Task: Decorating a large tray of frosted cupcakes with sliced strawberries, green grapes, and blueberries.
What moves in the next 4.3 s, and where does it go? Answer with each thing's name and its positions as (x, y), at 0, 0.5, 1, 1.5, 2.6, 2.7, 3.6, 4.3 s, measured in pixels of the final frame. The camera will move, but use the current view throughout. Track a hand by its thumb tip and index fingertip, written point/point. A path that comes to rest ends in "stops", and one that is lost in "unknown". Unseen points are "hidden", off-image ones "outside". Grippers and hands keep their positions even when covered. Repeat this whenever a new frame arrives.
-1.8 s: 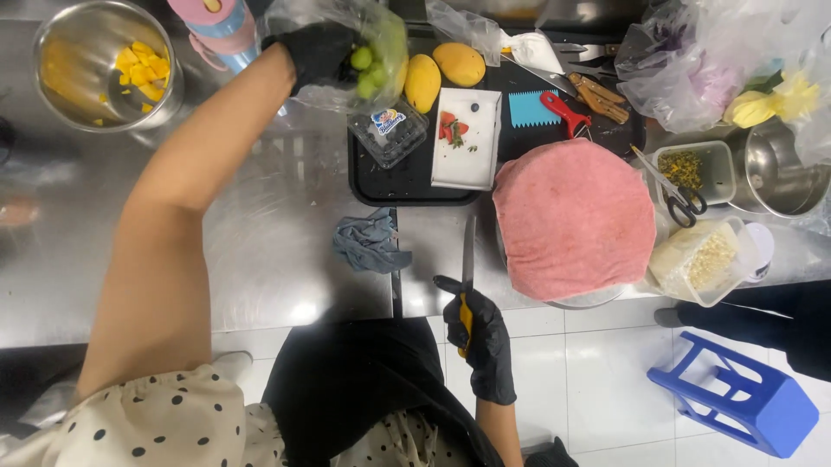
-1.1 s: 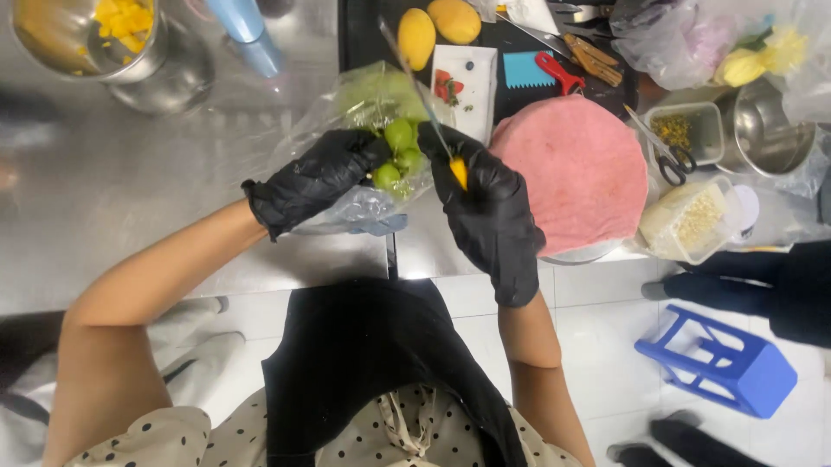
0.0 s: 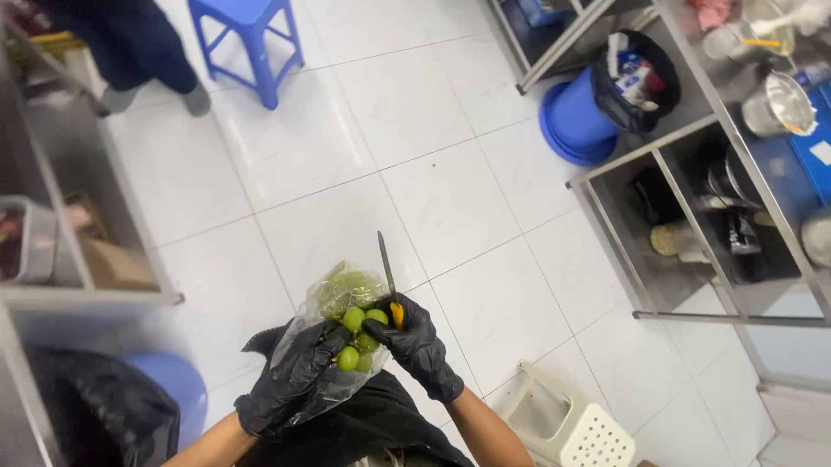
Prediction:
yellow-handled knife: (392, 292) (512, 138) (678, 21) outside (787, 74) (790, 70) outside outside
plastic bag of green grapes: (345, 318) (466, 105) outside outside outside outside (734, 24) (751, 5)
steel mixing bowl with white piping bag: hidden hidden hidden outside (764, 27) (767, 26) (790, 52) (790, 52)
green grape piece: hidden (483, 145) (655, 23) outside hidden hidden outside outside
left hand: (334, 345)/(344, 326) (465, 111)/(473, 121) outside/(617, 22) outside outside outside (717, 38)/(712, 41) outside
right hand: (365, 323)/(370, 309) (480, 141)/(482, 143) (669, 12)/(644, 20) outside (789, 66)/(783, 66) (790, 61)/(783, 64) outside outside

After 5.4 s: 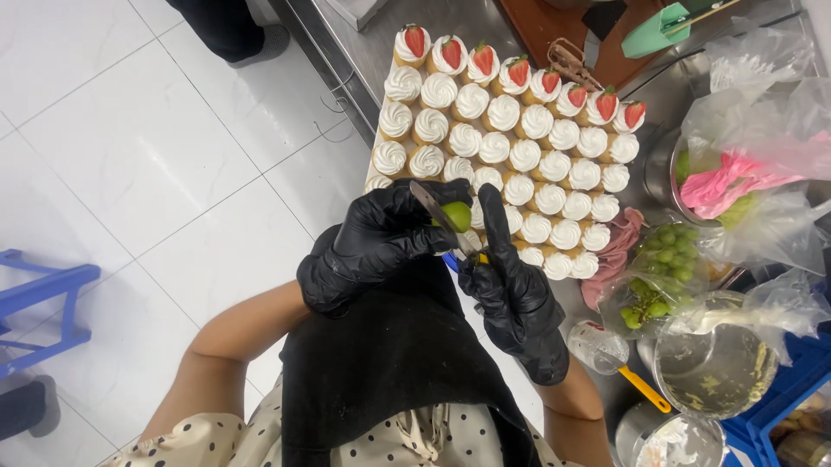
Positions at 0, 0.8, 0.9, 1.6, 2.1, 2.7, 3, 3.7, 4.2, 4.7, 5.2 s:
yellow-handled knife: (461, 243) (482, 264) (481, 270) (440, 213) (534, 264) (547, 284) (486, 273) (517, 286) (539, 331) (490, 353) (518, 379)
green grape piece: (454, 217) (479, 244) (473, 252) (442, 232) (368, 96) (394, 113) (389, 105) stops
green grape piece: hidden hidden hidden (457, 230) (555, 259) (567, 283) (499, 266) (424, 120) (423, 112) hidden hidden
left hand: (443, 240)/(450, 207) (470, 272)/(470, 253) (466, 279)/(471, 254) (440, 253)/(448, 218) (368, 104)/(371, 72) (392, 113)/(395, 92) (425, 218)/(455, 172) (425, 120)/(430, 104) (427, 108)/(426, 98) (563, 174)/(559, 162) (644, 298)/(645, 300)
right hand: (475, 269)/(496, 206) (501, 289)/(507, 235) (495, 292)/(507, 235) (457, 252)/(463, 205) (552, 283)/(538, 243) (566, 306)/(535, 297) (517, 287)/(485, 271) (534, 298)/(498, 258) (559, 346)/(528, 293) (479, 377)/(487, 340) (520, 392)/(504, 398)

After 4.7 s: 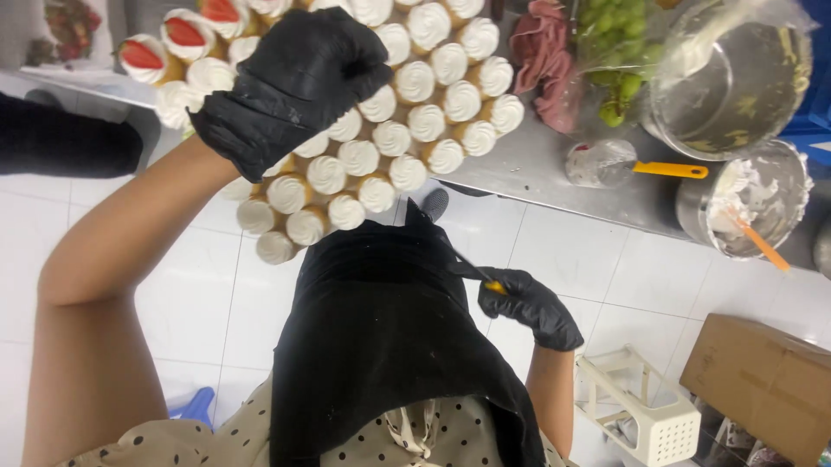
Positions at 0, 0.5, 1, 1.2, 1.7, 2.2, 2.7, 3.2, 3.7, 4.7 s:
yellow-handled knife: (480, 275) (555, 250) (669, 229) (710, 181) (640, 185) (557, 203) (457, 151) (460, 164) (482, 178) (542, 167)
green grape piece: hidden hidden hidden (631, 88) (657, 145) (550, 189) (457, 168) (283, 99) hidden hidden
green grape piece: hidden hidden hidden hidden hidden hidden hidden (460, 144) (484, 154) (315, 82)
left hand: (389, 74)/(376, 64) (621, 87)/(625, 87) (627, 88)/(623, 91) (625, 100)/(629, 72) (631, 164)/(633, 127) (533, 201)/(523, 168) (463, 190)/(457, 152) (293, 100)/(282, 85) (298, 103)/(284, 81) (311, 72)/(309, 66)
right hand: (483, 305)/(472, 265) (564, 260)/(554, 274) (680, 237)/(630, 220) (717, 188)/(670, 187) (652, 192)/(648, 151) (566, 216)/(563, 152) (481, 188)/(477, 127) (470, 179)/(459, 124) (497, 183)/(473, 145) (562, 160)/(511, 145)

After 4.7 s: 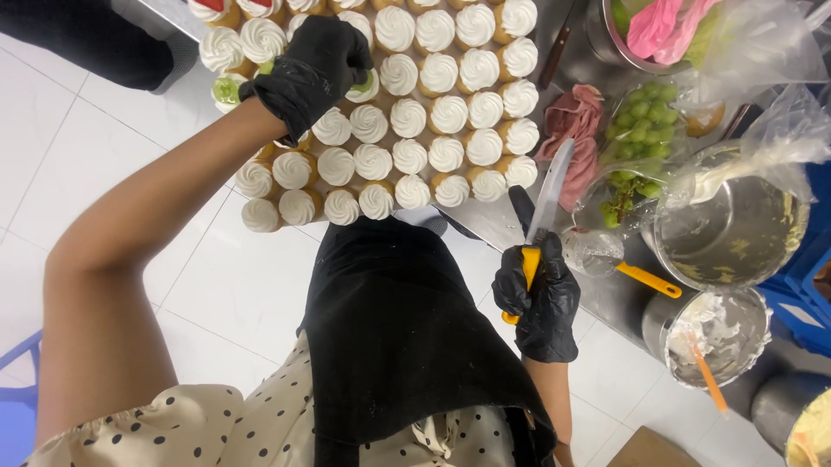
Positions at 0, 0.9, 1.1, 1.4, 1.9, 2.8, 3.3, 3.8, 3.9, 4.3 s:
yellow-handled knife: (536, 236) (700, 374) (700, 360) (690, 325) (596, 269) (507, 203) (493, 178) (536, 213) (539, 218) (535, 228)
green grape piece: (362, 82) (362, 65) stops
green grape piece: hidden hidden hidden hidden (640, 232) (512, 213) (488, 196) (409, 62) (405, 66) hidden
green grape piece: hidden hidden hidden hidden hidden hidden hidden (552, 204) (558, 208) (529, 209)
left hand: (361, 71)/(362, 66) (608, 169)/(610, 166) (606, 161)/(607, 161) (657, 211)/(647, 209) (604, 245)/(636, 208) (499, 230)/(520, 194) (478, 207)/(493, 184) (411, 63)/(417, 47) (410, 65)/(413, 53) (423, 120)/(437, 103)
right hand: (556, 238)/(516, 206) (721, 389)/(697, 333) (724, 374)/(696, 320) (710, 343)/(691, 293) (605, 289)/(640, 237) (504, 245)/(537, 195) (492, 222)/(508, 178) (537, 233)/(536, 201) (541, 236)/(534, 208) (552, 234)/(515, 260)

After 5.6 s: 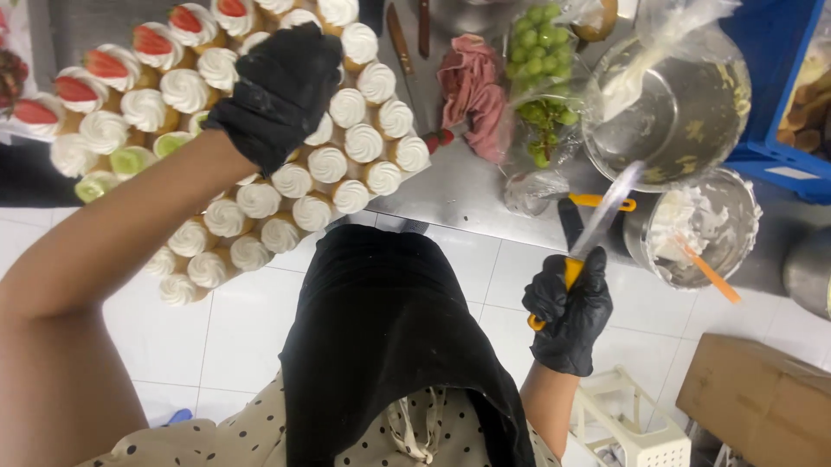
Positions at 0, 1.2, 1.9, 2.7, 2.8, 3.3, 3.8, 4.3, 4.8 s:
yellow-handled knife: (580, 253) (643, 254) (502, 223) (420, 204) (415, 199) (469, 208) (496, 220) (460, 196) (516, 213)
green grape piece: hidden hidden (481, 197) (411, 215) (408, 212) (362, 134) (325, 72) (309, 60) (309, 60)
green grape piece: hidden hidden hidden hidden hidden (461, 197) (476, 203) (419, 149) (359, 43)
left hand: (338, 81)/(331, 78) (524, 153)/(522, 144) (490, 213)/(499, 186) (420, 238)/(422, 200) (417, 232)/(420, 193) (338, 51)/(335, 40) (340, 62)/(334, 43) (422, 153)/(436, 126) (365, 36)/(358, 10)
right hand: (600, 252)/(563, 212) (672, 257)/(630, 213) (514, 237)/(514, 192) (433, 240)/(445, 184) (429, 235)/(436, 183) (479, 224)/(470, 181) (508, 231)/(491, 197) (480, 194)/(451, 227) (532, 212)/(500, 178)

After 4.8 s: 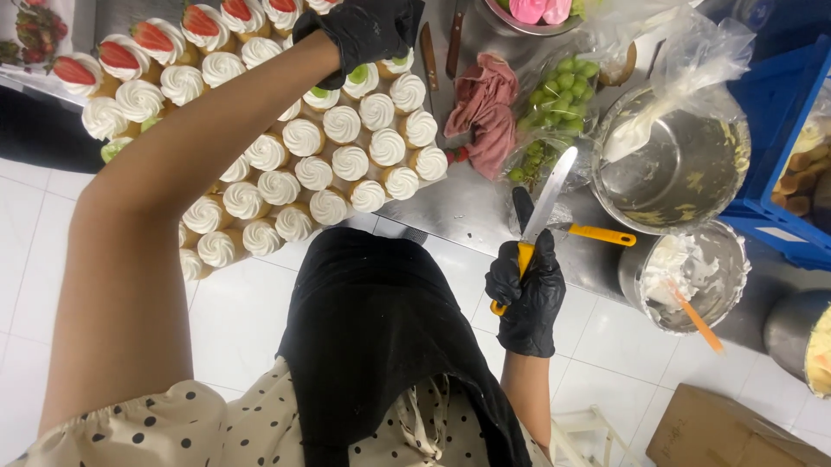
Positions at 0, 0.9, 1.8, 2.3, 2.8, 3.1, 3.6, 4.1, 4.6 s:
yellow-handled knife: (532, 233) (646, 310) (609, 274) (497, 250) (416, 254) (380, 234) (333, 250) (356, 250) (364, 250)
green grape piece: (399, 57) (391, 31) stops
green grape piece: hidden hidden (554, 186) (485, 218) (402, 242) (380, 250) (298, 291) (181, 289) (188, 284)
green grape piece: hidden hidden hidden hidden hidden hidden (360, 256) (362, 242) (368, 240)
left hand: (404, 52)/(401, 27) (507, 177)/(522, 166) (560, 179)/(562, 179) (482, 245)/(492, 200) (394, 267)/(400, 222) (369, 278)/(369, 240) (295, 308)/(299, 279) (186, 297)/(168, 275) (191, 292)/(171, 272)
right hand: (548, 234)/(520, 200) (667, 315)/(642, 273) (629, 283)/(597, 250) (509, 269)/(518, 213) (429, 274)/(428, 215) (408, 259)/(394, 219) (362, 251)/(350, 230) (367, 261)/(352, 241) (370, 261)/(357, 224)

